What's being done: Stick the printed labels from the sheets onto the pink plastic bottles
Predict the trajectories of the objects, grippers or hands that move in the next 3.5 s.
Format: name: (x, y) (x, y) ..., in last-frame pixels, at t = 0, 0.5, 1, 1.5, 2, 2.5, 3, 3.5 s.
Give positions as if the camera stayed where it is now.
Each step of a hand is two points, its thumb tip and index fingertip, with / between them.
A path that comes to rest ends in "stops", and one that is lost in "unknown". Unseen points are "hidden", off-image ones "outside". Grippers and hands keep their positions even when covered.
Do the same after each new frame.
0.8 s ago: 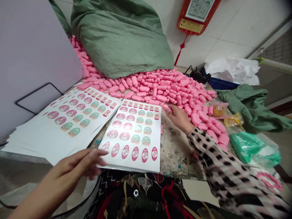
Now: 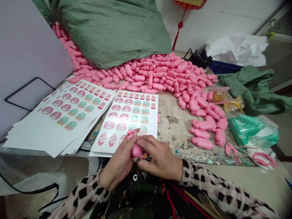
pink plastic bottle: (135, 146) (144, 145) (145, 144) (146, 142) (146, 142) (145, 142) (134, 140) (134, 143)
pink oval label: (152, 142) (152, 142) (152, 142) (152, 142) (152, 141) (152, 142) (143, 143) (136, 144)
small metal blade tool: (144, 157) (159, 135) (158, 139) (155, 140) (155, 141) (156, 143) hidden hidden
left hand: (136, 133)/(140, 129) (147, 146)/(147, 141) (148, 149)/(149, 135) (148, 150)/(151, 133) (149, 151)/(151, 132) (148, 150)/(148, 131) (129, 124)/(142, 127) (126, 128)/(142, 129)
right hand: (140, 160)/(135, 141) (161, 138)/(159, 138) (160, 140)/(158, 140) (157, 140)/(158, 142) (157, 140)/(158, 144) (158, 144)/(159, 147) (149, 141)/(153, 143) (141, 143)/(145, 145)

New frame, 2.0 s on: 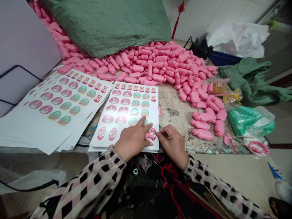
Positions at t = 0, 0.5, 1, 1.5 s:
pink plastic bottle: (147, 134) (146, 135) (136, 133) (137, 136)
pink oval label: (153, 134) (154, 135) (146, 136) (139, 138)
left hand: (150, 143)/(152, 125) (150, 143)/(149, 124) (130, 116)/(144, 120) (127, 120)/(144, 122)
right hand: (158, 133)/(160, 136) (160, 136)/(161, 139) (152, 134)/(156, 136) (144, 136)/(148, 137)

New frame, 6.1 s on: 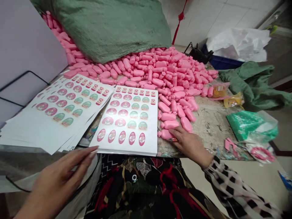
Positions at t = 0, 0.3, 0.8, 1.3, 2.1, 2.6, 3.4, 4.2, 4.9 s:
pink plastic bottle: (167, 135) (168, 132) (133, 145) (132, 141) (133, 141) (134, 140) (119, 139) (126, 143) (129, 148)
pink oval label: (142, 139) (142, 139) (142, 139) (142, 139) (142, 139) (141, 140) (136, 139) (127, 143) (129, 153)
small metal blade tool: (173, 140) (175, 136) (153, 135) (147, 135) (148, 137) (145, 137) hidden hidden hidden
left hand: (91, 159)/(95, 150) (137, 153)/(142, 147) (132, 136)/(138, 134) (135, 145)/(135, 135) (134, 145)/(136, 133) (137, 147)/(140, 130) (115, 124)/(128, 125) (120, 126)/(133, 127) (141, 157)/(139, 143)
right hand: (172, 140)/(169, 132) (168, 137)/(168, 131) (153, 139)/(148, 132) (150, 135)/(149, 136) (150, 137)/(149, 139) (145, 136)/(148, 139) (142, 136)/(145, 137) (132, 139)/(136, 140) (127, 147)/(131, 138)

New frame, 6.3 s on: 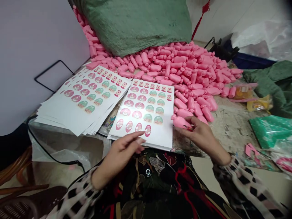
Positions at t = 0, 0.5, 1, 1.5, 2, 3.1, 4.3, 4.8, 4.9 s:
pink plastic bottle: (182, 123) (128, 132) (138, 131) (138, 131) (138, 133) (138, 138) (144, 143) (77, 151) (79, 151)
pink oval label: (148, 130) (148, 130) (148, 130) (148, 130) (146, 131) (142, 137) (147, 147) (78, 150) (81, 150)
small metal blade tool: (189, 128) (158, 126) (154, 128) (153, 129) hidden hidden hidden (183, 119) (186, 117)
left hand: (142, 140)/(144, 133) (141, 131)/(137, 126) (141, 135)/(140, 126) (142, 136)/(143, 126) (144, 138)/(144, 125) (137, 122)/(149, 123) (158, 156)/(154, 138) (90, 152)/(87, 141) (92, 149)/(85, 143)
right hand: (176, 128)/(180, 122) (160, 128)/(157, 126) (156, 128)/(156, 129) (154, 130)/(153, 131) (151, 130)/(152, 134) (147, 134)/(152, 137) (142, 139)/(147, 129) (179, 120)/(176, 114) (187, 118)/(184, 110)

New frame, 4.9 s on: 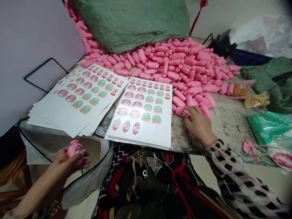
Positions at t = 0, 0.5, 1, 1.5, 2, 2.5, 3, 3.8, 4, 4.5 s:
pink plastic bottle: (182, 112) (174, 117) (119, 132) (125, 136) (125, 137) (124, 138) (125, 138) (111, 145) (120, 141) (127, 141)
pink oval label: (136, 128) (136, 128) (136, 128) (136, 128) (136, 128) (136, 128) (135, 129) (136, 127) (127, 140) (129, 141)
small metal blade tool: (185, 116) (168, 120) (147, 125) (143, 125) (142, 125) (142, 128) hidden hidden hidden hidden
left hand: (90, 150)/(83, 143) (113, 138)/(113, 128) (130, 132)/(128, 127) (131, 137)/(131, 126) (131, 137)/(130, 125) (131, 137)/(130, 126) (131, 137)/(130, 126) (116, 132)/(124, 127) (115, 123)/(130, 126) (122, 123)/(137, 125)
right hand: (186, 116)/(183, 109) (171, 118)/(173, 113) (149, 126)/(145, 125) (145, 125)/(144, 126) (145, 126)/(144, 127) (143, 128)/(143, 130) (140, 125)/(143, 127) (141, 125)/(144, 125) (136, 134)/(141, 133) (135, 137)/(141, 137)

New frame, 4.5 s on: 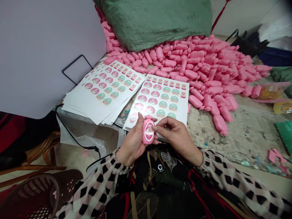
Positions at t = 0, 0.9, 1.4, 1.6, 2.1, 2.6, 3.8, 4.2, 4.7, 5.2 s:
pink plastic bottle: (148, 130) (153, 141) (107, 138) hidden hidden hidden hidden hidden hidden hidden
pink plastic bottle: (220, 124) (219, 123) (218, 123) (221, 125) (158, 129) (148, 148) (135, 127) (139, 126) (135, 128) (144, 128)
pink oval label: (149, 131) (154, 141) hidden hidden hidden hidden hidden hidden hidden hidden
pink oval label: (142, 120) (142, 120) (142, 120) (142, 120) (142, 120) (142, 120) (142, 120) (143, 119) (148, 115) (146, 129)
small metal blade tool: hidden (166, 126) (226, 122) (218, 124) (193, 128) (156, 134) (148, 119) hidden hidden hidden
left hand: (142, 114)/(154, 118) (165, 152)/(162, 133) (110, 139)/(97, 129) (115, 134)/(112, 127) (153, 121)/(165, 123) (157, 155)/(158, 145) (140, 129)/(139, 119) (144, 127)/(141, 118) (142, 129)/(136, 117) (139, 114)/(152, 118)
right hand: (155, 127)/(159, 128) (156, 127)/(158, 122) (216, 122)/(223, 122) (215, 121)/(223, 120) (157, 128)/(157, 120) (149, 134)/(148, 123) (149, 120)/(149, 121) (146, 118)/(149, 121) (153, 113)/(156, 117) (152, 126)/(157, 128)

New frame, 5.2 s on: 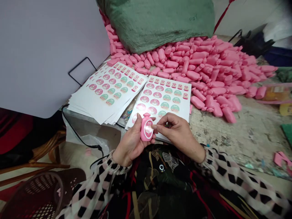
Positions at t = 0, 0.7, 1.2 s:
pink plastic bottle: (146, 128) (146, 129) (140, 137)
pink oval label: (148, 129) (147, 129) (140, 137)
small metal blade tool: hidden (157, 125) (168, 123)
left hand: (141, 114)/(154, 118) (157, 131)/(155, 124) (149, 147)/(147, 133)
right hand: (154, 126)/(159, 128) (159, 123)/(162, 125) (160, 122)/(162, 117)

